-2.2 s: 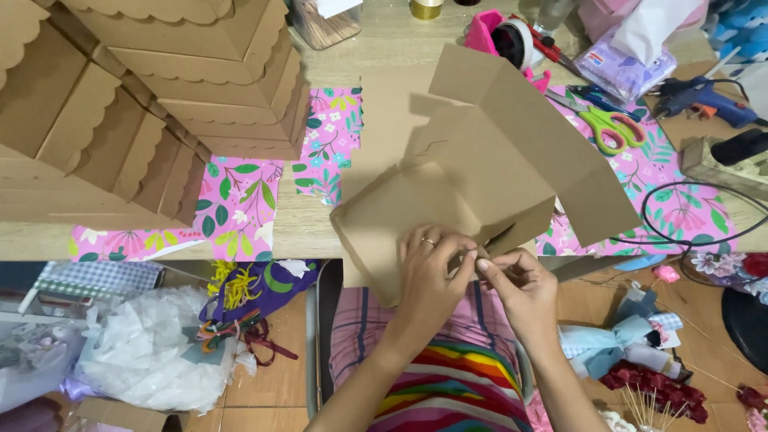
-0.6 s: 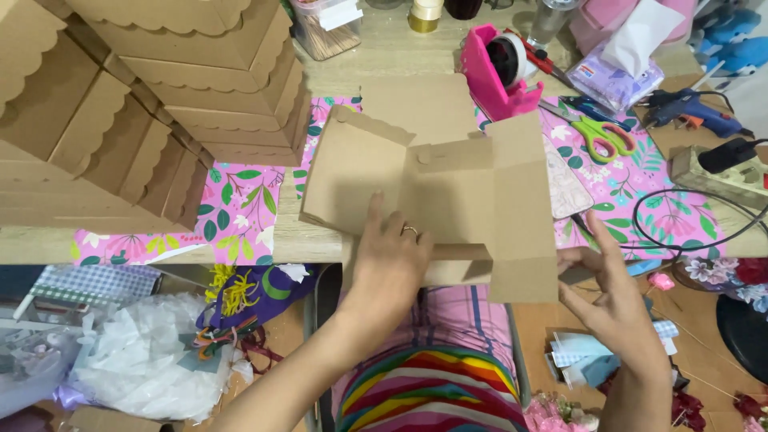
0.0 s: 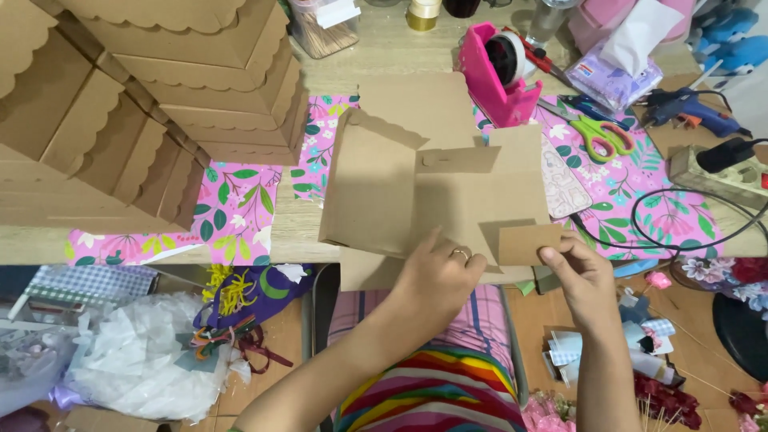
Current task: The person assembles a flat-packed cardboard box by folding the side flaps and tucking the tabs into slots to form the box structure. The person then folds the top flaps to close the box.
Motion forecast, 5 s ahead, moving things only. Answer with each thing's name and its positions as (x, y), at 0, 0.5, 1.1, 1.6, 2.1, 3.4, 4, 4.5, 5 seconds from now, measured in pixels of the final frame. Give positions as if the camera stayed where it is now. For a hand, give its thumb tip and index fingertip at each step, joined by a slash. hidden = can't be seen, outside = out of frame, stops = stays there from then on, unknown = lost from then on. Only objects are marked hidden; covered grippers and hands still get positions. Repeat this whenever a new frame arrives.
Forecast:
brown cardboard box with scalloped lid: (432, 192) (430, 198) (433, 202) (427, 202) (424, 198) (406, 191) (397, 202) stops
left hand: (471, 268)/(468, 276) (514, 198)/(513, 187) (502, 191)/(515, 190) (491, 206)/(527, 169) (374, 273)/(419, 258) (411, 263)/(371, 240) (453, 250)/(459, 252) (441, 251)/(470, 250) (447, 260)/(484, 251)
right hand: (545, 252)/(544, 265) (522, 272)/(519, 257) (540, 235)/(549, 222) (548, 239)/(559, 226) (599, 237)/(603, 228) (458, 270)/(472, 232) (474, 260)/(494, 234) (476, 266)/(473, 267) (471, 270)/(472, 283)

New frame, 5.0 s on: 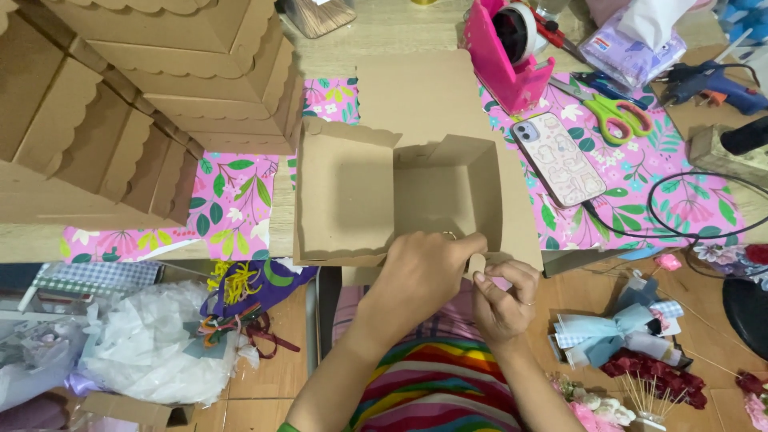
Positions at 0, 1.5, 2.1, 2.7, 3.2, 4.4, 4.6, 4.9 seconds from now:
brown cardboard box with scalloped lid: (400, 196) (400, 199) (399, 199) (397, 200) (400, 199) (393, 205) stops
left hand: (450, 255)/(490, 245) (462, 256)/(492, 254) (459, 261)/(497, 254) (455, 254)/(487, 249) (458, 257)/(490, 250) (472, 279)/(475, 255) (472, 283)/(480, 257) (471, 276)/(480, 258)
right hand: (477, 265)/(477, 278) (485, 263)/(484, 271) (483, 266)/(482, 273) (483, 263)/(484, 271) (484, 263)/(483, 271) (489, 258)/(487, 263) (489, 258)/(487, 268) (486, 252)/(484, 264)

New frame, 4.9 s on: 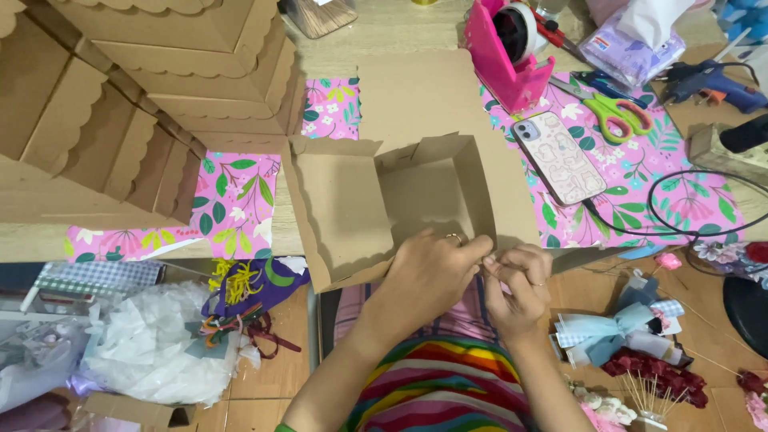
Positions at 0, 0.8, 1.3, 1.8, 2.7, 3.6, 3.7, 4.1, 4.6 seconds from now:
brown cardboard box with scalloped lid: (391, 206) (385, 209) (387, 207) (388, 205) (397, 208) (408, 185) (432, 182) (481, 180) (476, 183)
left hand: (473, 275)/(482, 256) (464, 261)/(462, 264) (465, 257)/(462, 260) (468, 251)/(463, 249) (484, 258)/(476, 269) (456, 276)/(468, 281) (456, 282)/(477, 278) (379, 241)/(399, 221) (484, 299)/(485, 261)
right hand: (488, 251)/(486, 262) (491, 253)/(488, 257) (492, 251)/(487, 256) (497, 257)/(496, 239) (502, 257)/(507, 263) (510, 270)/(514, 235) (537, 251)/(554, 215) (533, 243)/(529, 223) (500, 250)/(503, 261)

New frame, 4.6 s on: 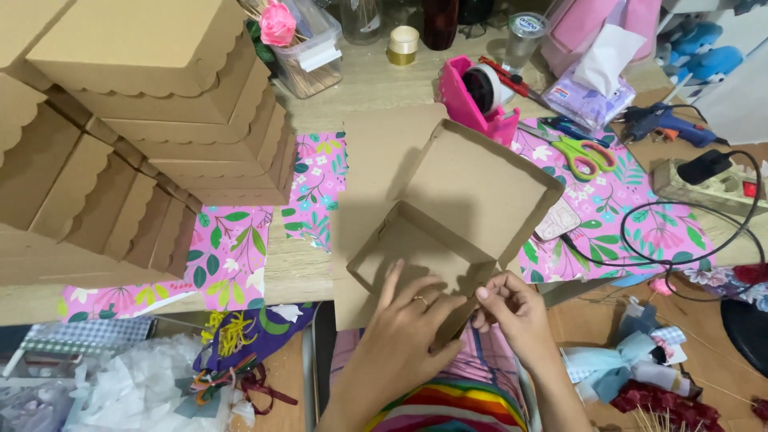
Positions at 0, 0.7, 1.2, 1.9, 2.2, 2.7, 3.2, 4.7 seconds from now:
brown cardboard box with scalloped lid: (450, 228) (439, 209) (439, 209) (437, 205) (440, 207) (434, 208) (433, 204) (414, 195)
left hand: (463, 339)/(461, 303) (433, 317)/(455, 288) (430, 303)/(445, 296) (430, 305)/(441, 303) (430, 311)/(447, 304) (432, 311)/(450, 306) (435, 311)/(443, 316) (343, 178)/(338, 152)
right hand: (479, 290)/(484, 300) (461, 304)/(457, 307) (469, 301)/(467, 306) (460, 303)/(458, 314) (456, 305)/(455, 313) (457, 304)/(459, 314) (457, 306)/(458, 315) (475, 172)/(476, 160)

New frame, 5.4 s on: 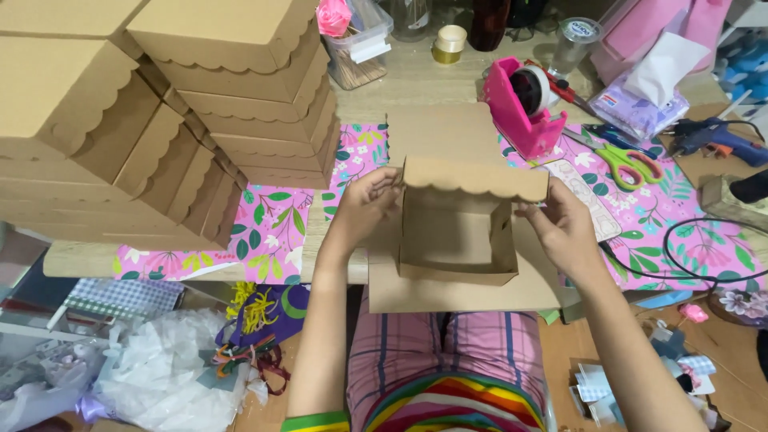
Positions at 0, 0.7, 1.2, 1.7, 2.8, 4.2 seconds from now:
brown cardboard box with scalloped lid: (463, 216) (454, 232) (460, 234) stops
left hand: (396, 190)/(410, 176) (383, 216)/(404, 199) (421, 249)/(395, 201) (446, 284)/(415, 213) (443, 278)/(395, 211) (407, 262)/(402, 227)
right hand: (523, 204)/(521, 187) (542, 246)/(543, 216) (520, 280)/(522, 269) (517, 281)/(521, 280) (516, 283)/(525, 268) (506, 287)/(519, 284)

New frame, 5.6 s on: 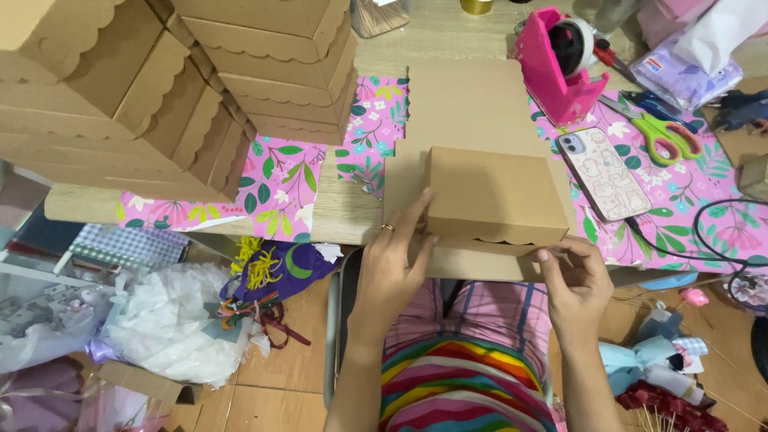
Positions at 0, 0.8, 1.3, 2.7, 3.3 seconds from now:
brown cardboard box with scalloped lid: (494, 198) (505, 202) (510, 203) (516, 196) (489, 189)
left hand: (437, 236)/(434, 189) (438, 253)/(447, 208) (455, 254)/(451, 207) (470, 230)/(462, 208) (435, 223)/(437, 202)
right hand: (546, 251)/(556, 243) (565, 246)/(573, 243) (565, 248)/(570, 246) (565, 248)/(571, 244) (542, 258)/(545, 234)

